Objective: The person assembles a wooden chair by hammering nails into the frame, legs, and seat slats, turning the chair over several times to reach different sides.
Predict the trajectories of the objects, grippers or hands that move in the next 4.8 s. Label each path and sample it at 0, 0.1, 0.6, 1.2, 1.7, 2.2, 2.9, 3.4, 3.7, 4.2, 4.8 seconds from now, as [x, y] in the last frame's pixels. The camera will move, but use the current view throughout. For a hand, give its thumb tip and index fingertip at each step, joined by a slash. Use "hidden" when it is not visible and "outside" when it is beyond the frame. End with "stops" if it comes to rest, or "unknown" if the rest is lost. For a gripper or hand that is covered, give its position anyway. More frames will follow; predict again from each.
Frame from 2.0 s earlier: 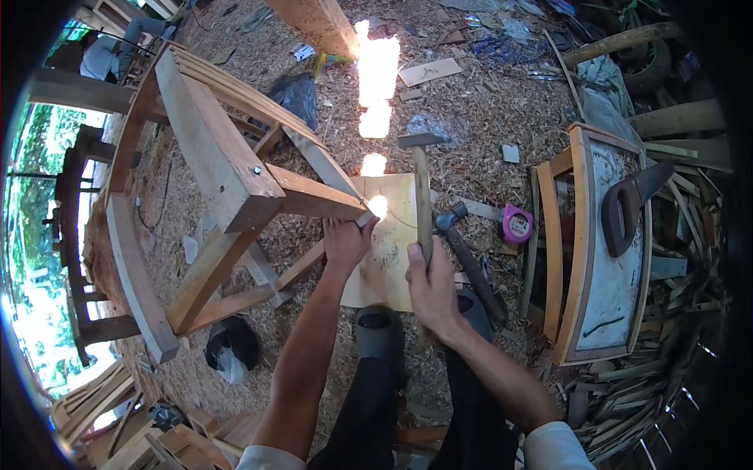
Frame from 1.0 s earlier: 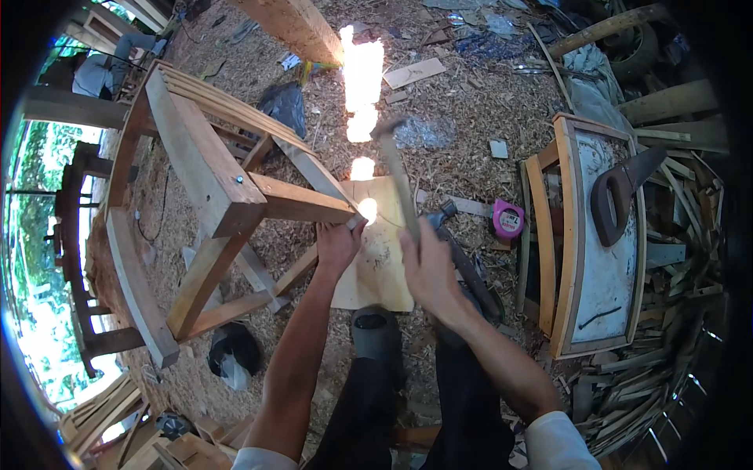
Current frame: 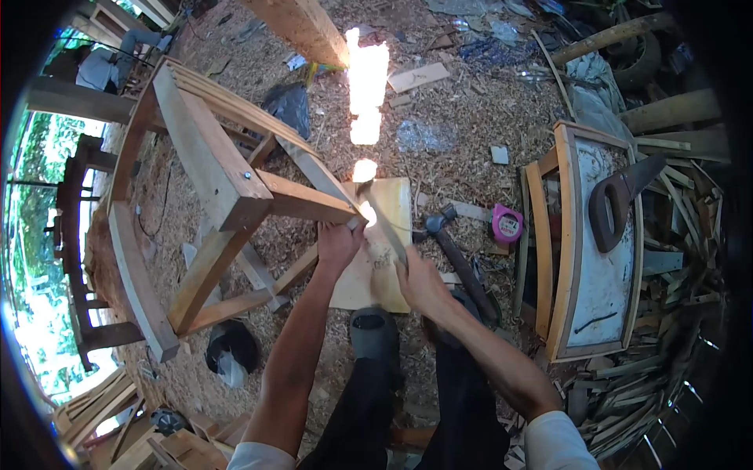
hammer with long pale wooden handle: [391, 235] [402, 202] [404, 231] [396, 229] [397, 222] [408, 224] [430, 202] [383, 242] [390, 250] [409, 231] [405, 224]
right hand: [399, 262]/[406, 259] [399, 238]/[411, 234] [401, 256]/[410, 249] [402, 259]/[411, 255] [405, 258]/[412, 251] [397, 247]/[395, 250] [415, 229]/[420, 225] [386, 260]/[395, 259] [389, 254]/[396, 254] [402, 248]/[403, 257] [397, 242]/[401, 246]

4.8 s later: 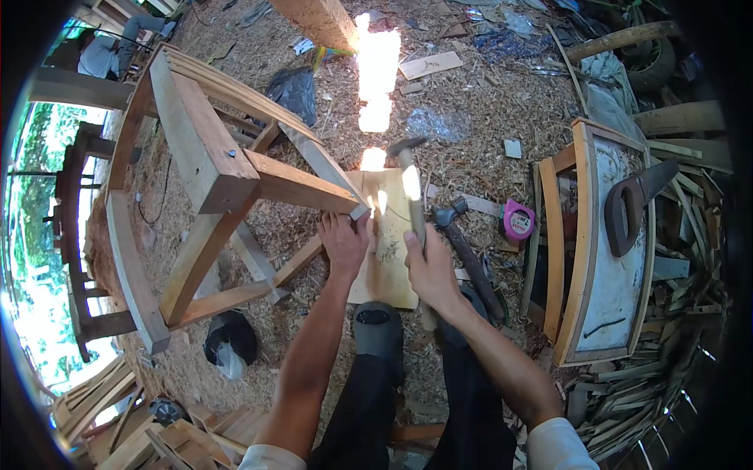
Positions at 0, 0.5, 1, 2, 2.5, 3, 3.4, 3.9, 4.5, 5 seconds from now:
hammer with long pale wooden handle: [416, 217] [392, 243] [413, 225] [393, 232] [403, 211] [423, 199] [425, 199] [394, 248] [418, 212] [387, 252]
right hand: [408, 236]/[411, 241] [398, 245]/[404, 249] [409, 239]/[414, 241] [400, 254]/[410, 250] [406, 243]/[415, 238] [411, 230]/[420, 232] [411, 228]/[415, 228] [394, 240]/[397, 246] [408, 208]/[405, 226] [392, 236]/[394, 244]

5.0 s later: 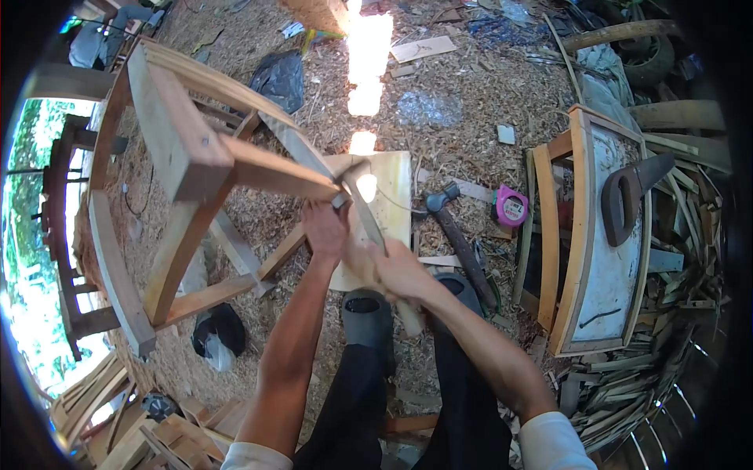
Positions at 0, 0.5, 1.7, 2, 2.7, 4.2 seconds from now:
hammer with long pale wooden handle: [376, 237] [390, 236] [355, 259] [336, 252] [421, 233] [414, 201]
left hand: [351, 201]/[323, 194] [348, 202]/[320, 197] [314, 227]/[298, 215] [311, 231]/[296, 222] [340, 213]/[302, 191] [352, 196]/[319, 171]
right hand: [382, 221]/[384, 229] [387, 235]/[393, 256] [383, 289]/[385, 270] [344, 273]/[352, 260] [417, 249]/[410, 255] [399, 210]/[392, 219]

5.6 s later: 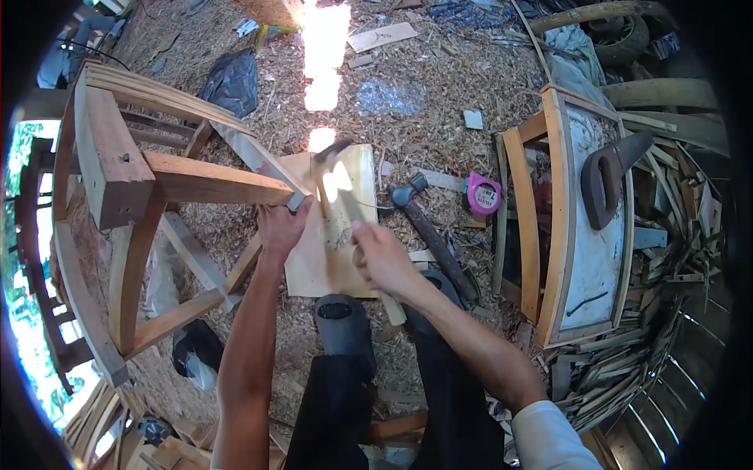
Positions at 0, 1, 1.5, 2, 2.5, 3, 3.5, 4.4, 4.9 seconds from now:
wooden chair frame: [162, 214] [160, 209] [161, 210] [162, 209] [160, 211] [161, 212] [161, 211] [149, 207] [138, 203]
hammer with long pale wooden handle: [356, 221] [336, 221] [331, 193] [331, 215] [352, 214] [349, 212] [348, 180] [412, 178] [418, 190]
left hand: [309, 199]/[274, 176] [310, 200]/[270, 174] [311, 201]/[272, 175] [309, 205]/[270, 177] [308, 201]/[271, 174] [309, 200]/[272, 175] [308, 201]/[275, 177] [266, 183]/[252, 169] [254, 178]/[242, 168]
right hand: [357, 223]/[355, 244] [342, 246]/[353, 243] [333, 240]/[345, 232] [344, 233]/[354, 227] [355, 235]/[367, 234] [353, 237]/[364, 237] [346, 217]/[356, 216] [370, 202]/[380, 179] [257, 188]/[255, 166]

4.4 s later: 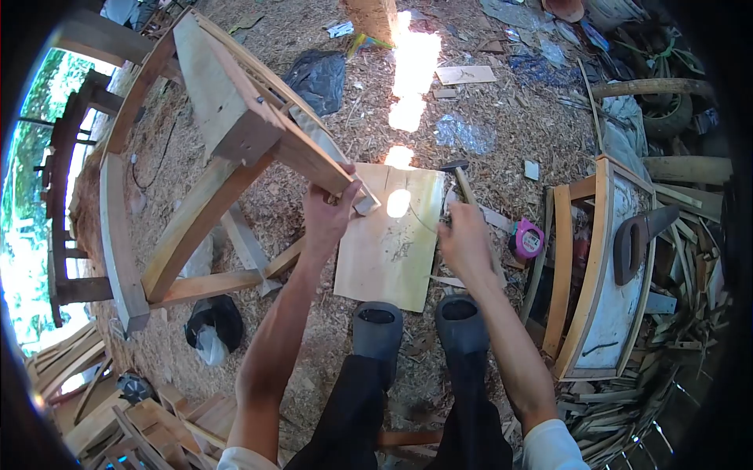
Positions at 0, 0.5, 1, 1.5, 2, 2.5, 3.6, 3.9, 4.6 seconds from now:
wooden chair frame: [229, 170] [227, 162] [197, 163] [219, 130] [226, 147] [231, 155] [244, 177] [249, 157] [274, 129]
left hand: [357, 183]/[344, 167] [350, 176]/[338, 162] [206, 201]/[215, 177] [203, 253]/[220, 258] [221, 275]/[234, 289] [150, 266]/[150, 255] [146, 326]/[161, 323] [120, 312]/[153, 310] [120, 321]/[139, 308]
right hand: [440, 224]/[453, 205] [349, 185]/[349, 164] [220, 228]/[245, 208] [210, 233]/[255, 224] [229, 253]/[271, 243] [233, 256]/[271, 239] [282, 296]/[320, 261] [317, 226]/[360, 227] [388, 299]/[429, 230]

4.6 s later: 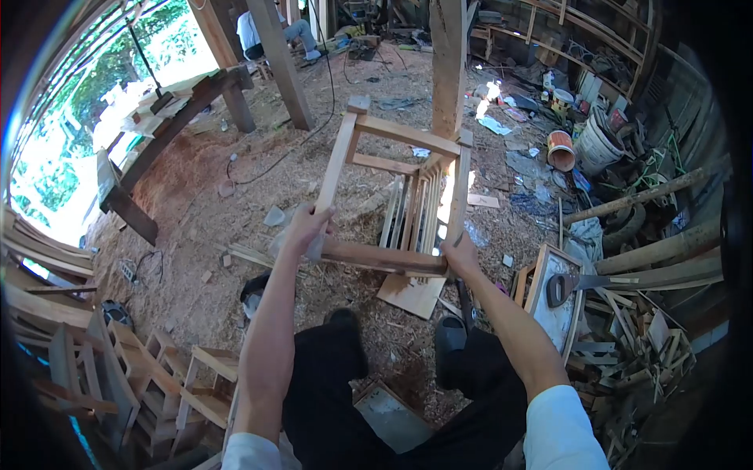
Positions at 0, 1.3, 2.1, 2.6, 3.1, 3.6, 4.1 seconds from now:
wooden chair frame: [394, 190] [399, 216] [418, 197] [412, 204] [406, 202] stops
hammer with long pale wooden handle: [468, 269] [468, 269] [468, 269] [468, 269] [469, 280] [508, 293] [414, 173]
left hand: [333, 208]/[330, 215] [352, 211]/[353, 224] [393, 187]/[382, 194] [409, 201]/[401, 189] [477, 289]/[479, 296] [508, 256]/[505, 262] [330, 215]/[339, 218]
right hand: [444, 242]/[457, 230] [432, 203]/[435, 210] [438, 198]/[439, 201] [500, 242]/[497, 244] [472, 295]/[473, 299] [508, 280]/[502, 283] [411, 219]/[421, 217]

